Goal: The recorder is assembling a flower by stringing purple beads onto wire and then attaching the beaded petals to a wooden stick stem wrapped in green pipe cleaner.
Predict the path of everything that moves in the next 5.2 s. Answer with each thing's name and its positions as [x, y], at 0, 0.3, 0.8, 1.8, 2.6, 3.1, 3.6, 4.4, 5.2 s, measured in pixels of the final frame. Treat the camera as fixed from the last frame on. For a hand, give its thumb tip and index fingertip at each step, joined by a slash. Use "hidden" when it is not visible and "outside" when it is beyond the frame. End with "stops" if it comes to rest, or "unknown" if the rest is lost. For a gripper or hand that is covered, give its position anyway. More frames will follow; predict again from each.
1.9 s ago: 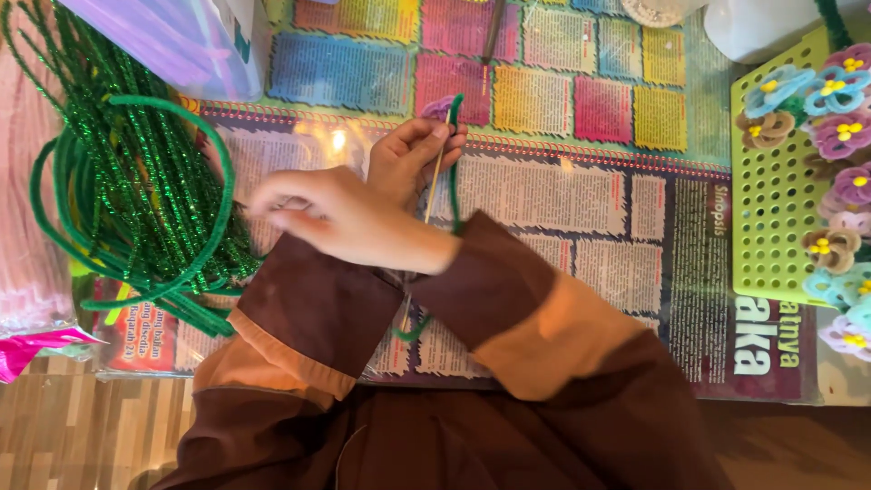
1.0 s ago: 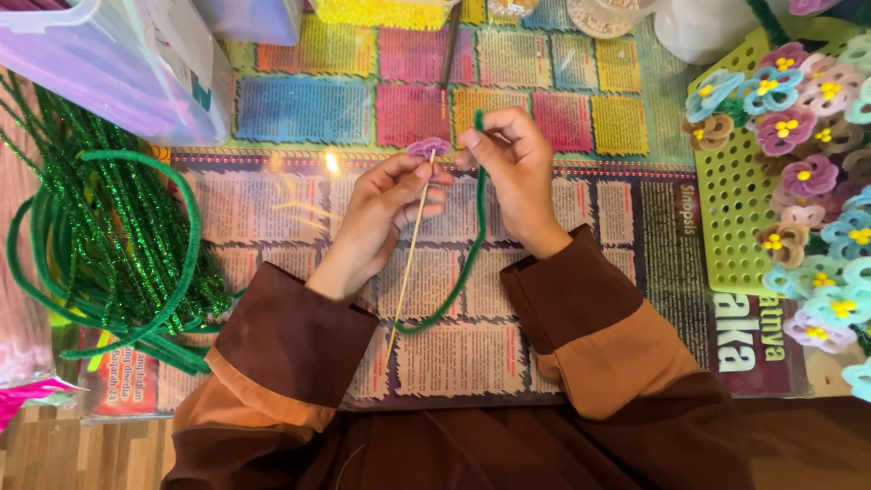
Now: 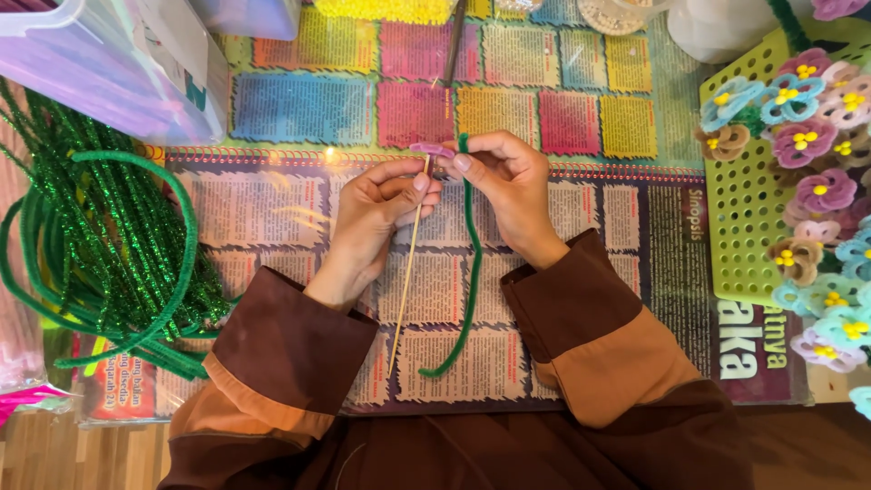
wooden stick: [410, 264] [410, 267] [404, 267] [438, 239] [439, 243] [436, 284] [442, 289] [430, 286] [426, 282]
purple flower head: [431, 150] [429, 155] [432, 143] [459, 124] [459, 130] [473, 173] [472, 181] [462, 179] [459, 177]
green pipe cleaner: [476, 259] [462, 260] [454, 257] [473, 246] [475, 246] [490, 274] [518, 248] [566, 180] [571, 178]
left hand: [421, 183]/[422, 165] [418, 183]/[425, 165] [405, 179]/[410, 162] [449, 155]/[446, 147] [447, 160]/[445, 141] [462, 201]/[466, 186] [463, 210]/[469, 195] [450, 206]/[455, 192] [449, 206]/[456, 189]
right hand: [464, 159]/[464, 149] [463, 159]/[463, 148] [465, 152]/[463, 143] [491, 140]/[493, 130] [492, 143]/[494, 134] [512, 177]/[513, 168] [541, 185]/[543, 184] [473, 201]/[477, 196] [473, 198]/[471, 181]

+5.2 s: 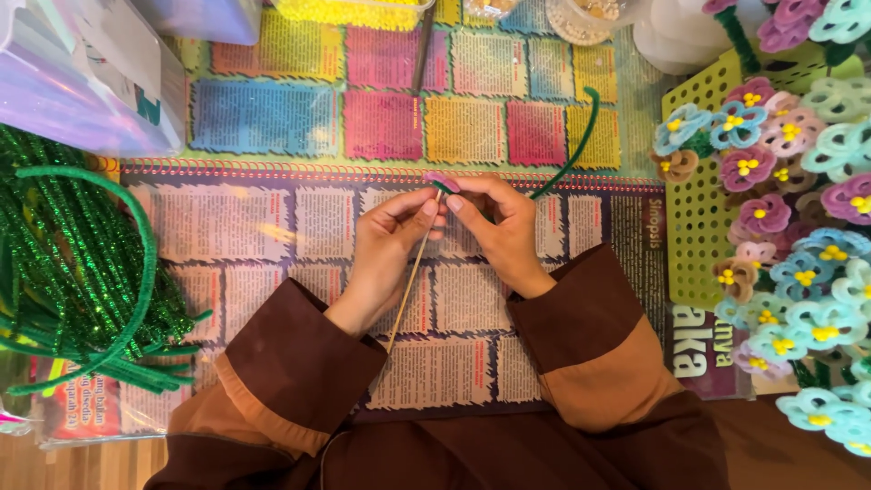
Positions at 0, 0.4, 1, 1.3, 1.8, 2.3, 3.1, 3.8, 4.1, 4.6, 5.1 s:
wooden stick: [410, 286] [409, 286] [404, 314] [415, 301] [415, 297] [417, 309] [407, 296] [414, 270] [416, 259] [421, 239] hidden
purple flower head: [441, 180] [446, 185] [442, 192] [446, 192] [450, 185] [449, 186] [444, 189] [442, 193] [439, 196] [436, 207] [510, 286]
green pipe cleaner: [553, 182] [551, 179] [539, 185] [539, 183] [535, 174] [533, 175] [538, 174] [534, 186] [533, 191] [530, 185] [622, 204]
left hand: [432, 209]/[438, 192] [433, 211]/[441, 194] [428, 206]/[434, 207] [431, 215]/[439, 207] [432, 223]/[439, 201] [436, 224]/[442, 202] [434, 220]/[439, 209] [436, 212]/[443, 211] [434, 210]/[444, 214] [417, 216]/[422, 220] [496, 291]/[498, 295]
right hand: [455, 202]/[454, 184] [460, 204]/[457, 184] [454, 207]/[453, 196] [461, 209]/[458, 195] [464, 199]/[457, 187] [462, 201]/[459, 186] [457, 205]/[454, 189] [455, 207]/[455, 201] [453, 212]/[453, 203] [453, 225]/[451, 207] [494, 260]/[493, 247]

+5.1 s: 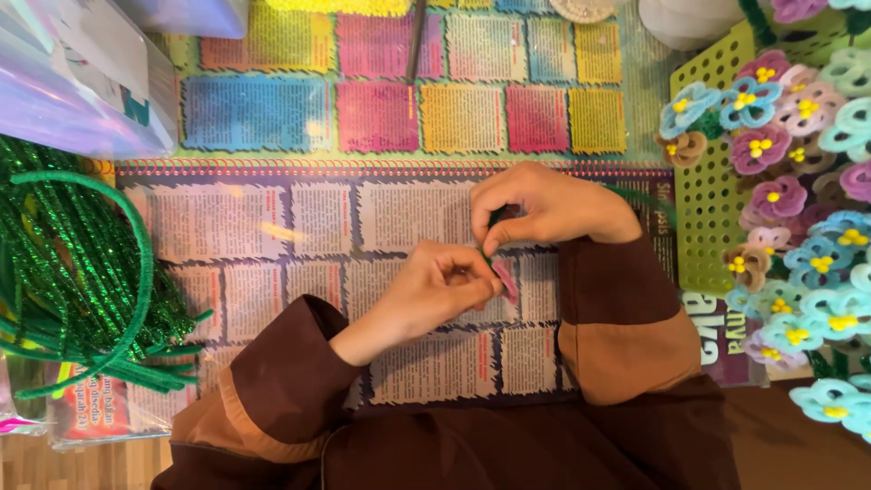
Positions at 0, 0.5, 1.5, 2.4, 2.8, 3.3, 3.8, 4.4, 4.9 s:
wooden stick: hidden hidden hidden [415, 305] [407, 298] [398, 290] [389, 282] [394, 252] [401, 292]
purple flower head: [505, 279] [429, 182] [403, 176] [472, 248] [451, 229] [423, 204] [430, 158] [424, 165] [431, 182]
green pipe cleaner: [619, 192] [602, 206] [565, 240] [491, 209] [482, 206] [573, 182] [504, 176] [565, 225] [482, 245]
left hand: [490, 285]/[493, 288] [428, 200]/[433, 199] [406, 195]/[406, 198] [452, 252]/[461, 252] [454, 241]/[460, 238] [414, 209]/[427, 201] [418, 203]/[423, 186] [405, 198]/[417, 196] [413, 214]/[422, 215]
right hand: [487, 254]/[486, 239] [454, 205]/[471, 198] [437, 200]/[432, 194] [478, 238]/[474, 234] [453, 225]/[467, 219] [456, 223]/[468, 226] [456, 179]/[448, 172] [443, 190]/[438, 184] [446, 193]/[420, 178]

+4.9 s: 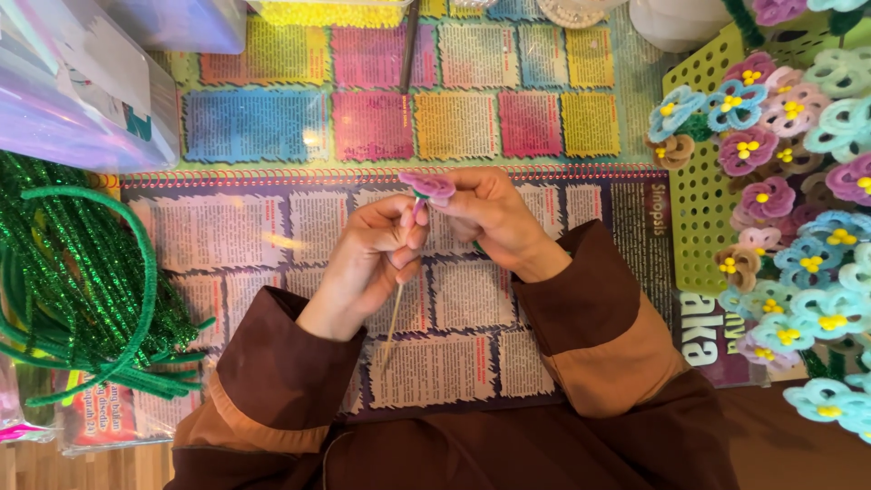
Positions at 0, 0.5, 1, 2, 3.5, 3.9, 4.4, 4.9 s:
wooden stick: [399, 293] [415, 273] [415, 303] [414, 294] [426, 284] [433, 292] stops
purple flower head: [427, 185] [439, 166] [425, 189] [439, 187] [437, 170] [442, 173] [432, 170] [423, 168]
green pipe cleaner: [478, 246] [474, 245] [463, 258] [431, 199] [466, 248] [434, 187] stops
left hand: [409, 216]/[418, 217] [423, 205]/[427, 194] [422, 226]/[428, 226] [421, 223]/[429, 222] [431, 229]/[440, 228] [434, 238]/[439, 236] [435, 231]/[440, 227] [432, 235]/[440, 235]
right hand: [442, 196]/[417, 182] [448, 185]/[438, 171] [444, 201]/[422, 195] [442, 205]/[432, 208] [441, 187]/[425, 178] [446, 194]/[428, 193] [438, 188]/[421, 174] [441, 196]/[425, 198]

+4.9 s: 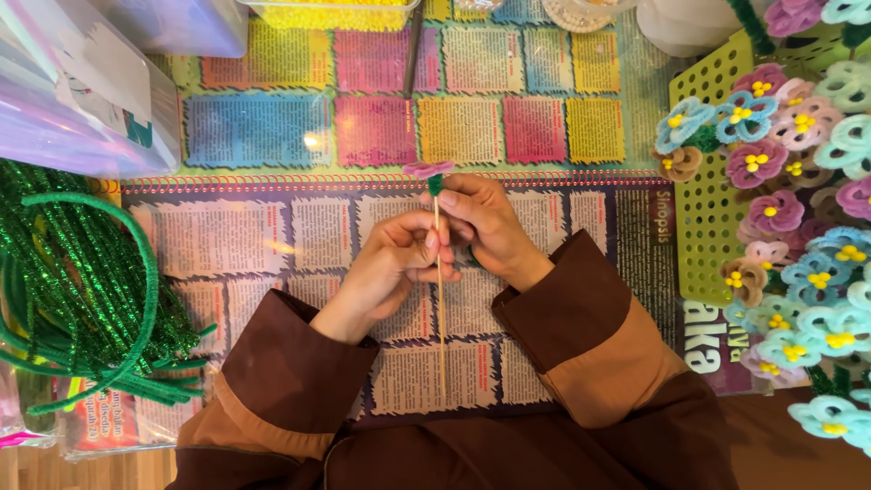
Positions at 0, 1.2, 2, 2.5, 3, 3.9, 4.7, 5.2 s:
wooden stick: [440, 289] [437, 272] [439, 264] [438, 276] [430, 268] [430, 263] [437, 257] [437, 276]
purple flower head: [429, 169] [446, 160] [451, 151] [455, 163] [453, 159] [455, 151] [446, 146] [447, 153]
green pipe cleaner: [435, 185] [446, 176] [450, 166] [452, 176] [450, 173] [451, 166] [446, 167] [443, 173]
left hand: [437, 236]/[444, 236] [444, 236]/[450, 228] [445, 237]/[441, 218] [441, 238]/[447, 231] [442, 236]/[443, 226] [438, 233]/[438, 224] [440, 230]/[443, 222] [439, 235]/[450, 232]
right hand: [445, 198]/[429, 199] [451, 185]/[436, 191] [454, 181]/[444, 186] [454, 190]/[445, 197] [450, 187]/[442, 194] [449, 184]/[444, 189] [450, 184]/[444, 190] [448, 193]/[437, 196]

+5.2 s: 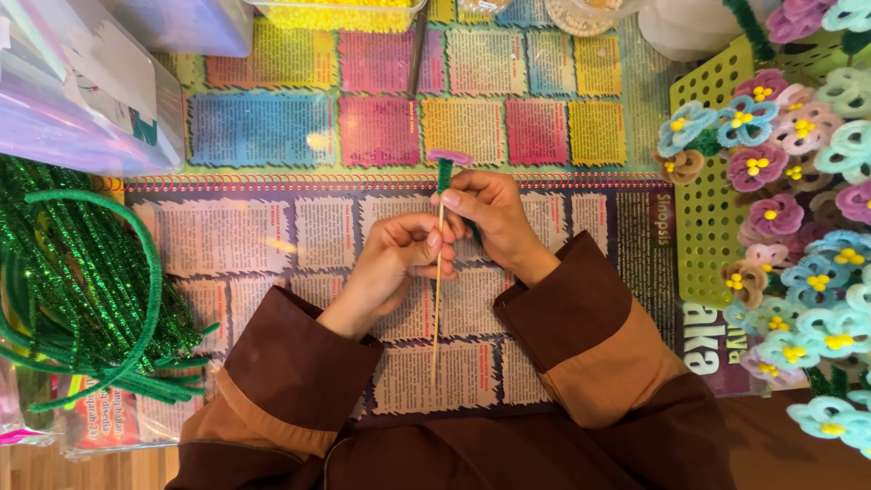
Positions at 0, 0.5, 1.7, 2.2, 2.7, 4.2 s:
wooden stick: [438, 278] [441, 260] [435, 265] [442, 258] [442, 268] [450, 255]
purple flower head: [449, 157] [451, 147] [448, 147] [460, 148] [445, 150] [457, 138]

